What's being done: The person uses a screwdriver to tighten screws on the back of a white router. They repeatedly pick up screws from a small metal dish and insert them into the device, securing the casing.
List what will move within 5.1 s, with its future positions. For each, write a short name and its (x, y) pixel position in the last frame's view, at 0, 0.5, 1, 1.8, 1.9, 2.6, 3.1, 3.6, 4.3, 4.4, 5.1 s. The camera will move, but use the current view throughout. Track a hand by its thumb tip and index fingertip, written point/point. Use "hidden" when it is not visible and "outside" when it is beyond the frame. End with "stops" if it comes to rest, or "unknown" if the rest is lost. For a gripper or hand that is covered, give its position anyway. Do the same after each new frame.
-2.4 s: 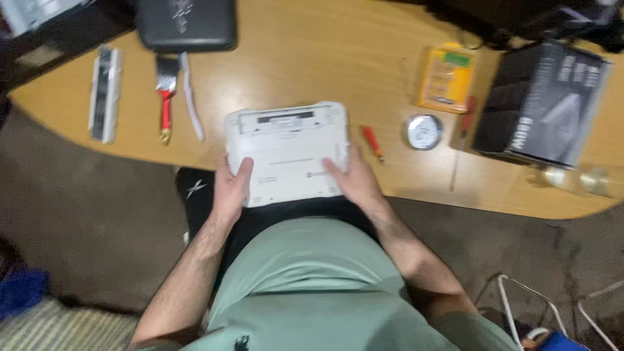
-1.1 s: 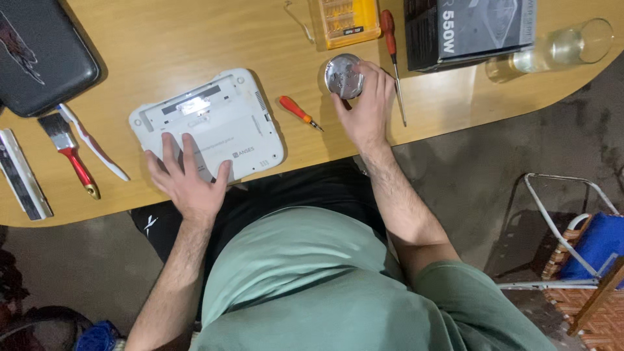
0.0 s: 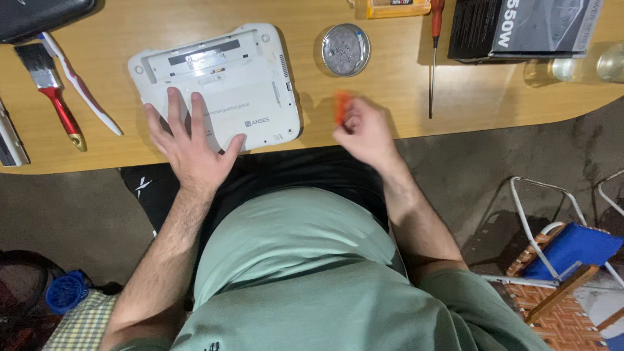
white plastic netbook-like device: (215, 93) (215, 93) (215, 93) (215, 93) (215, 93) (225, 93) (237, 108) (238, 106) (243, 105) stops
short orange screwdriver: (342, 109) (388, 60) (383, 56) (379, 53) (382, 53) (393, 50) (253, 72) (220, 64) (219, 61) stops
left hand: (244, 134)/(196, 94) (249, 133)/(201, 93) (249, 131)/(202, 93) (249, 132)/(202, 93) (249, 132)/(201, 92) (255, 135)/(205, 97) (228, 131)/(199, 105) (202, 102)/(184, 90) (209, 96)/(185, 77) (212, 96)/(186, 75) (213, 96)/(186, 71)
right hand: (339, 129)/(341, 116) (370, 56)/(386, 51) (367, 53)/(383, 48) (364, 50)/(377, 47) (366, 49)/(382, 46) (375, 46)/(391, 46) (233, 76)/(244, 65) (206, 70)/(212, 57) (204, 68)/(213, 55) stops

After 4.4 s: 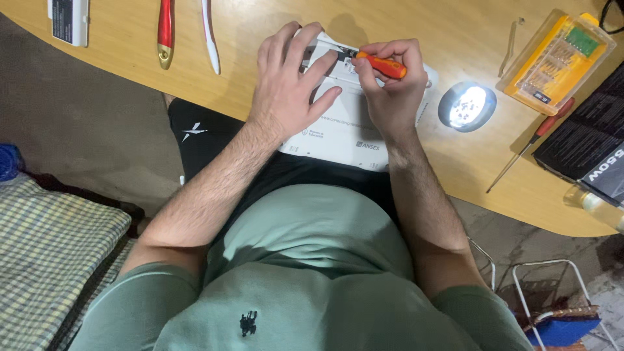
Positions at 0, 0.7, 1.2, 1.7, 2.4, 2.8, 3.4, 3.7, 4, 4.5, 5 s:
short orange screwdriver: (377, 64) (379, 61) (389, 65) (393, 64) (373, 65) (365, 61) (353, 48) (356, 47) stops
left hand: (338, 86)/(331, 53) (340, 86)/(334, 50) (346, 91)/(333, 46) (350, 94)/(335, 45) (349, 91)/(338, 47) (352, 91)/(338, 47) (354, 90)/(342, 47) stops
right hand: (356, 60)/(378, 55) (360, 57)/(380, 53) (367, 58)/(387, 57) (374, 58)/(407, 54) (359, 63)/(378, 58) (353, 54)/(366, 57) (352, 45)/(372, 42) (357, 40)/(389, 50) (359, 54)/(380, 51) (378, 52)/(379, 59) (359, 48)/(381, 46)

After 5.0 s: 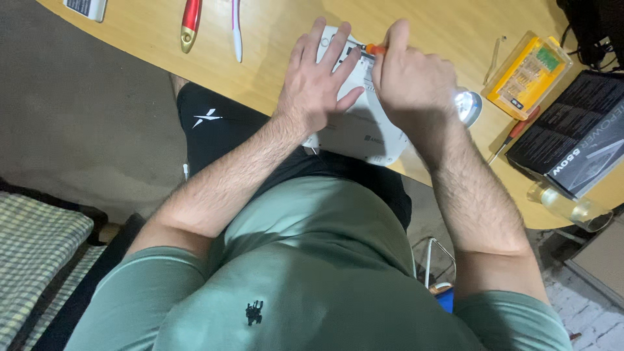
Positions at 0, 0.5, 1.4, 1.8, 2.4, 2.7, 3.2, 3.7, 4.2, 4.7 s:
white plastic netbook-like device: (364, 98) (362, 97) (362, 98) (359, 98) (342, 95) (333, 93) (336, 88) (329, 89) (329, 89) (345, 100)
short orange screwdriver: (376, 50) (371, 50) (367, 48) (364, 47) (393, 129) (431, 171) (484, 149) (482, 144) (493, 148) (444, 113)
left hand: (362, 86)/(356, 51) (360, 87)/(354, 49) (360, 86)/(353, 52) (360, 85)/(352, 48) (362, 90)/(357, 42) (361, 87)/(352, 49) (405, 140)/(406, 99) (401, 139)/(404, 94) (399, 138)/(400, 96) (409, 107)/(406, 93)
right hand: (377, 48)/(395, 49) (375, 38)/(397, 56) (377, 37)/(380, 52) (370, 36)/(384, 50) (386, 128)/(392, 125) (426, 165)/(429, 166) (473, 140)/(490, 145) (473, 135)/(487, 139) (487, 140)/(496, 145) (431, 109)/(450, 110)

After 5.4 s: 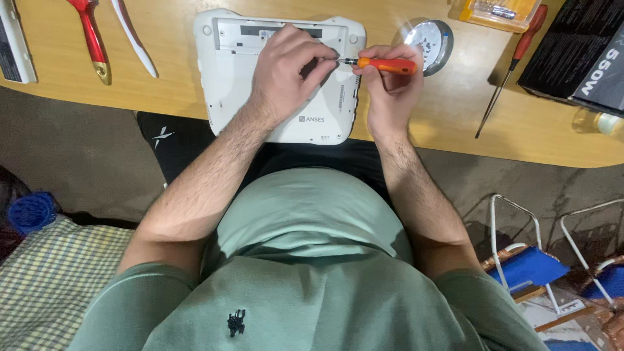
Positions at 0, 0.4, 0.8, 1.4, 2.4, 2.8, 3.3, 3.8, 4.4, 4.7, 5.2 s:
short orange screwdriver: (381, 64) (379, 65) (378, 66) (349, 43) (345, 41) (331, 36) (332, 25) (341, 22) (335, 27) (341, 26) (334, 25)
left hand: (337, 58)/(333, 56) (338, 60)/(332, 58) (336, 59)/(332, 59) (317, 60)/(309, 38) (317, 56)/(309, 30) (319, 56)/(314, 25) stops
right hand: (364, 65)/(385, 59) (363, 66)/(383, 60) (362, 65)/(383, 60) (332, 37)/(343, 35) (334, 36)/(341, 34) (324, 34)/(326, 27) (329, 29)/(332, 22) (345, 22)/(368, 13) (333, 41)/(356, 18) (331, 24)/(367, 22) (336, 21)/(370, 27)

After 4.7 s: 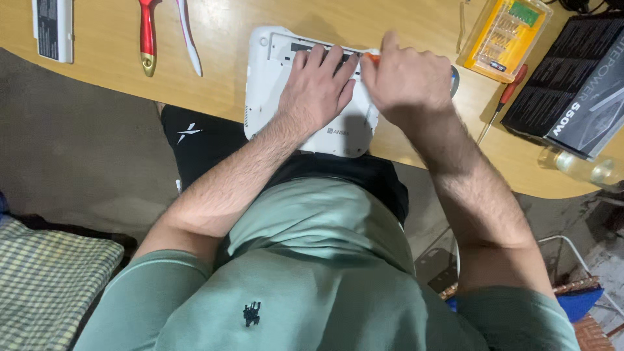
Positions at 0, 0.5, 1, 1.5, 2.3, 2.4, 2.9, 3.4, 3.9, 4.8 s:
short orange screwdriver: (371, 58) (366, 56) (370, 56) (367, 56) (362, 56) (371, 66) (415, 118) (476, 113) (468, 108) (429, 114)
left hand: (353, 78)/(353, 54) (352, 79)/(352, 54) (354, 79)/(352, 54) (352, 79)/(352, 54) (352, 82)/(353, 54) (351, 83)/(355, 52) (353, 103)/(346, 63) (345, 111)/(328, 72) (345, 108)/(330, 72) (338, 116)/(327, 76)
right hand: (365, 55)/(393, 58) (369, 53)/(395, 62) (377, 59)/(393, 53) (373, 49)/(397, 61) (369, 45)/(386, 45) (368, 58)/(369, 66) (403, 114)/(413, 108) (465, 106)/(479, 108) (458, 99)/(470, 103) (417, 111)/(440, 110)

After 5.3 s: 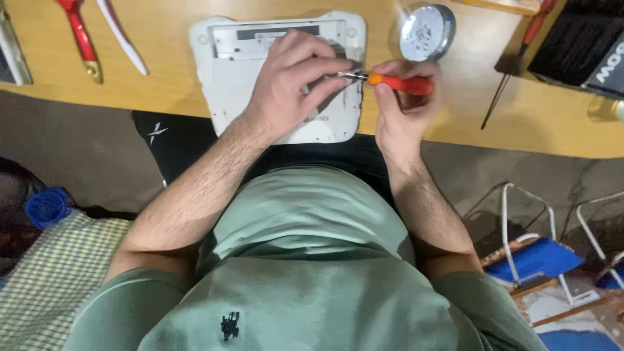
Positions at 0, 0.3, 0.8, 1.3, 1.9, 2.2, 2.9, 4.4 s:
short orange screwdriver: (394, 82) (428, 87) (492, 58) (478, 59) (468, 62) (463, 62) (472, 63) (485, 67)
left hand: (348, 82)/(349, 65) (381, 81)/(375, 73) (420, 45)/(416, 44) (420, 41)/(414, 45) (416, 44)/(409, 49) (413, 45)/(407, 49) (413, 45)/(412, 48) (415, 47)/(402, 47)
right hand: (377, 81)/(403, 75) (413, 84)/(436, 82) (477, 50)/(498, 52) (465, 50)/(483, 54) (452, 55)/(474, 55) (446, 54)/(469, 54) (451, 49)/(480, 45) (466, 50)/(489, 49)

